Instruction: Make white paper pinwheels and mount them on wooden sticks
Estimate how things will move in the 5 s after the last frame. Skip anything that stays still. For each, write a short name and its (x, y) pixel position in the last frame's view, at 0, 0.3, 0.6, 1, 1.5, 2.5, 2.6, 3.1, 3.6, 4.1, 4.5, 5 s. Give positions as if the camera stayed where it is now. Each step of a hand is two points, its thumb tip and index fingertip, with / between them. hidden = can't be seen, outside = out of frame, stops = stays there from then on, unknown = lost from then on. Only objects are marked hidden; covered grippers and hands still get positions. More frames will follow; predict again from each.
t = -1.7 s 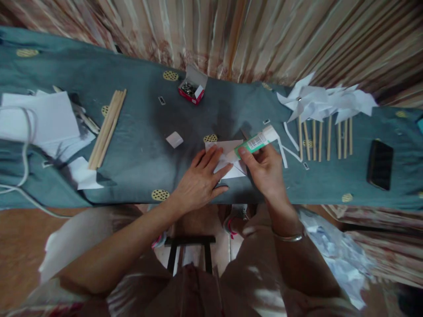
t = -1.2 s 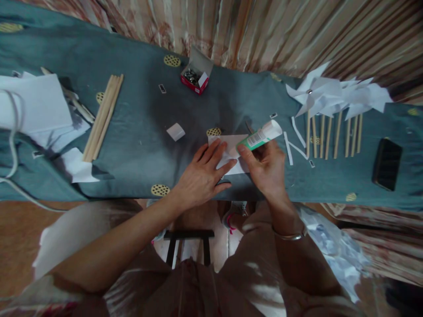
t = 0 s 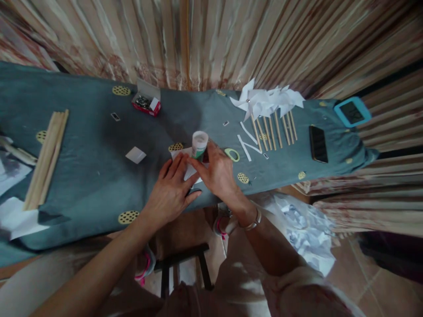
right hand: (189, 156)/(196, 151) (189, 155)/(197, 148) (189, 156)/(199, 150) (190, 156)/(199, 153) (191, 156)/(199, 157) (188, 158)/(200, 159) (188, 158)/(200, 159) (186, 160)/(198, 160) (185, 162)/(196, 162) (185, 164)/(196, 162) (188, 167)/(196, 163) (189, 168)/(200, 165)

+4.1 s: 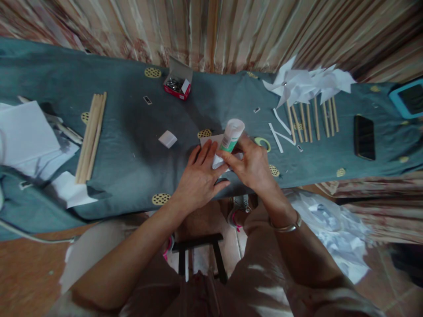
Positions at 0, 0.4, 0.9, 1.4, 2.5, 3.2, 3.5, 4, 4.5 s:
green and white glue stick: (231, 137) (232, 139) (236, 140) (239, 144) (252, 137) (234, 137) (231, 134) (236, 133) (239, 135)
right hand: (217, 149)/(226, 148) (219, 153)/(226, 149) (221, 153)/(230, 152) (224, 156)/(230, 153) (236, 144)/(241, 147) (221, 149)/(227, 147) (219, 148)/(225, 144) (221, 147)/(228, 144) (223, 149)/(232, 147)

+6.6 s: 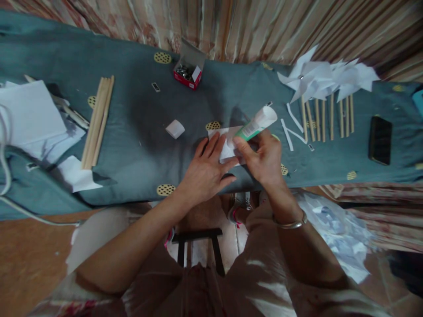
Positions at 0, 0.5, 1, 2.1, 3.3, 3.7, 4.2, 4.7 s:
green and white glue stick: (254, 126) (279, 120) (267, 119) (254, 126) (240, 128) (227, 127) (208, 122) (171, 114)
white glue stick cap: (175, 129) (175, 129) (174, 128) (216, 131) (211, 135) (197, 135) (179, 131) (147, 125)
left hand: (233, 178)/(238, 160) (233, 174)/(237, 145) (180, 133)/(172, 120) (222, 141)/(218, 125) (217, 143)/(215, 129) (209, 142)/(207, 128) (192, 136)/(190, 123) (160, 128)/(158, 118)
right hand: (234, 137)/(242, 138) (276, 115)/(273, 123) (268, 112)/(265, 122) (251, 125)/(250, 128) (233, 127)/(231, 130) (219, 128)/(217, 130) (222, 127)/(219, 127) (243, 138)/(239, 135)

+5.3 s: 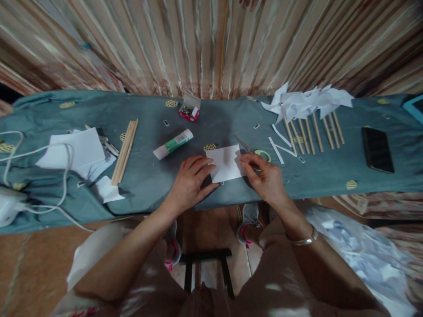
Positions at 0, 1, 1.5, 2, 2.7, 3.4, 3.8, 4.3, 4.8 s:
white paper square with diagonal cuts: (225, 164) (225, 160) (227, 161) (230, 171) (227, 178) stops
left hand: (218, 183)/(216, 167) (230, 179)/(228, 178) (228, 176)/(226, 179) (224, 187)/(225, 188) (225, 190)/(226, 188) (225, 192)/(226, 186) (225, 194)/(229, 191) (224, 192)/(228, 189) (224, 191)/(227, 188)
right hand: (243, 164)/(238, 159) (239, 173)/(231, 167) (249, 174)/(236, 165) (241, 187)/(236, 183) (239, 187)/(238, 180) (231, 188)/(232, 193) (229, 185)/(232, 187) stops

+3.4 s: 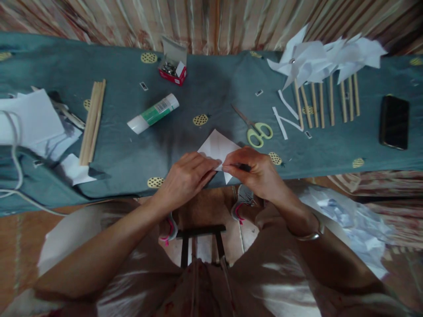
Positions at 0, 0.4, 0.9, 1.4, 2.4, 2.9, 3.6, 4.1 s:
left hand: (215, 172)/(218, 165) (215, 174)/(221, 171) (215, 172)/(220, 169) (215, 171)/(219, 168) (214, 171)/(219, 169) (217, 171)/(219, 168) (204, 164)/(211, 161) (223, 180)/(223, 170)
right hand: (222, 167)/(224, 173) (221, 164)/(224, 166) (224, 164)/(226, 165) (224, 162)/(224, 165) (227, 166)/(213, 167) (228, 164)/(214, 162) (243, 157)/(228, 148) (241, 162)/(227, 153)

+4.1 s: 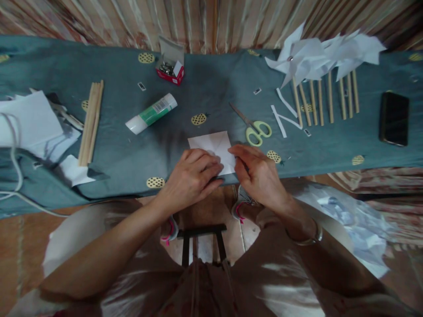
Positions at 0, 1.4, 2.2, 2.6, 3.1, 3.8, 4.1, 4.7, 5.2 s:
left hand: (222, 180)/(222, 169) (217, 179)/(216, 179) (217, 178)/(215, 177) (216, 176)/(216, 176) (215, 176)/(216, 176) (215, 177)/(214, 178) (214, 177)/(215, 175) (200, 160)/(203, 161) (214, 172)/(213, 164)
right hand: (240, 161)/(225, 152) (225, 167)/(221, 171) (224, 162)/(220, 167) (224, 162)/(221, 167) (221, 162)/(215, 164) (219, 168)/(211, 166) (220, 168)/(209, 165) (235, 154)/(223, 144) (234, 157)/(222, 151)

